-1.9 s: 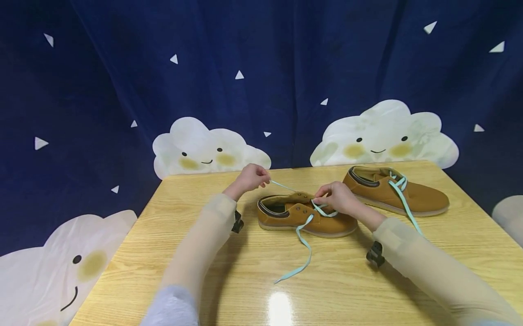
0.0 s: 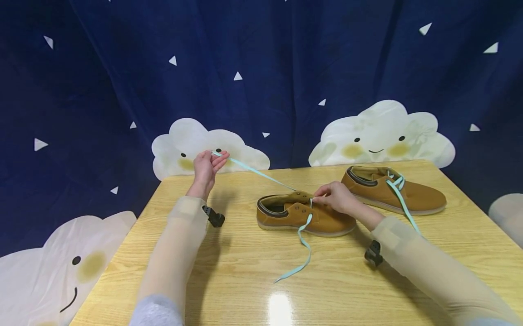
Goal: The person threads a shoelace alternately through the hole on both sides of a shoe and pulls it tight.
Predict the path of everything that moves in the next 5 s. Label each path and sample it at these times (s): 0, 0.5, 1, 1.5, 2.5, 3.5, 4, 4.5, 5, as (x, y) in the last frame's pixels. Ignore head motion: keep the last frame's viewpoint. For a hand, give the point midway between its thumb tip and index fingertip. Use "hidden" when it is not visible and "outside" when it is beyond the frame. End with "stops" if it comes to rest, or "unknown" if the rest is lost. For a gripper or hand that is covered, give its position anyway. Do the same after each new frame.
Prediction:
left hand: (217, 153) (226, 150) (244, 145) (266, 152) (293, 181) (298, 196) (299, 211) (299, 213) (303, 213)
right hand: (316, 200) (316, 200) (315, 200) (316, 200) (314, 210) stops

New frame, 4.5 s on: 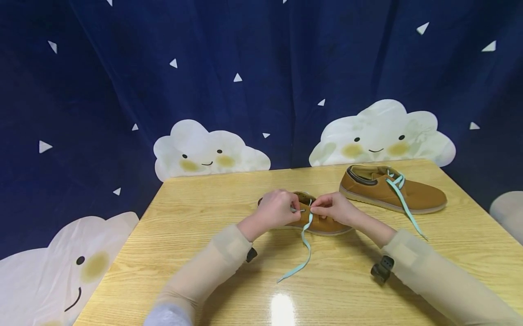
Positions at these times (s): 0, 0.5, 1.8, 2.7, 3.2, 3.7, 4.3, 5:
left hand: (299, 213) (304, 212) (306, 212) (299, 206) (295, 212) (294, 213) (294, 214) (294, 203)
right hand: (314, 210) (314, 210) (312, 207) (310, 209) (309, 208) (312, 204) (322, 184) (304, 198)

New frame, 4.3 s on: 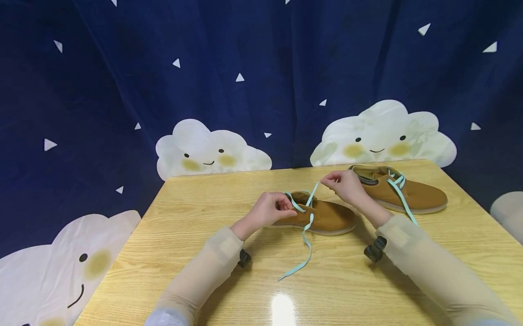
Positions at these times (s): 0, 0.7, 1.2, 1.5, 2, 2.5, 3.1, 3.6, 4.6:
left hand: (296, 213) (295, 202) (295, 204) (293, 205) (291, 215) (291, 214) (291, 214) (299, 204) (310, 208)
right hand: (323, 184) (306, 198) (307, 197) (307, 195) (299, 198) (299, 196) (313, 187) (320, 187) (319, 191)

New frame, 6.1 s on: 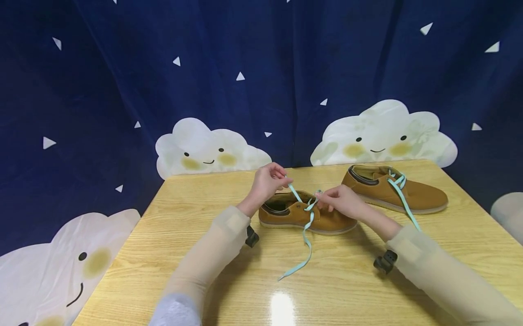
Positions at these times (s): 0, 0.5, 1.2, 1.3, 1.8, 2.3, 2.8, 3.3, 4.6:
left hand: (291, 178) (292, 170) (270, 163) (267, 162) (251, 169) (245, 193) (245, 201) (256, 179) (298, 194)
right hand: (320, 202) (318, 213) (318, 214) (319, 214) (319, 214) (319, 214) (319, 214) (319, 214) (311, 220)

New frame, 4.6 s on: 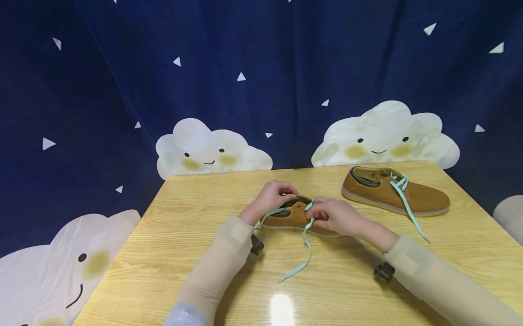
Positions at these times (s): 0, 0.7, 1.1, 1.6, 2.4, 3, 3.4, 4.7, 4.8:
light blue shoelace: (311, 219) (307, 206) (315, 210) (316, 210) (316, 217) stops
right hand: (312, 222) (313, 207) (325, 186) (340, 161) (331, 165) (319, 190) (316, 193) (306, 200) (306, 200)

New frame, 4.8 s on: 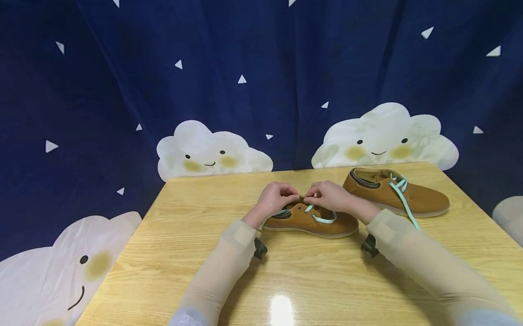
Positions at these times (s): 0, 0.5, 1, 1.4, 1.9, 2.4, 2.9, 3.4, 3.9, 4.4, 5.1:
light blue shoelace: (316, 218) (316, 218) (317, 218) (310, 208) (310, 207) (310, 207) (309, 207) (309, 207) (309, 208) (309, 208) (290, 195)
left hand: (301, 197) (301, 197) (305, 202) (304, 204) (302, 203) (286, 204) (259, 203) (244, 205) (254, 183) (260, 174) (263, 177)

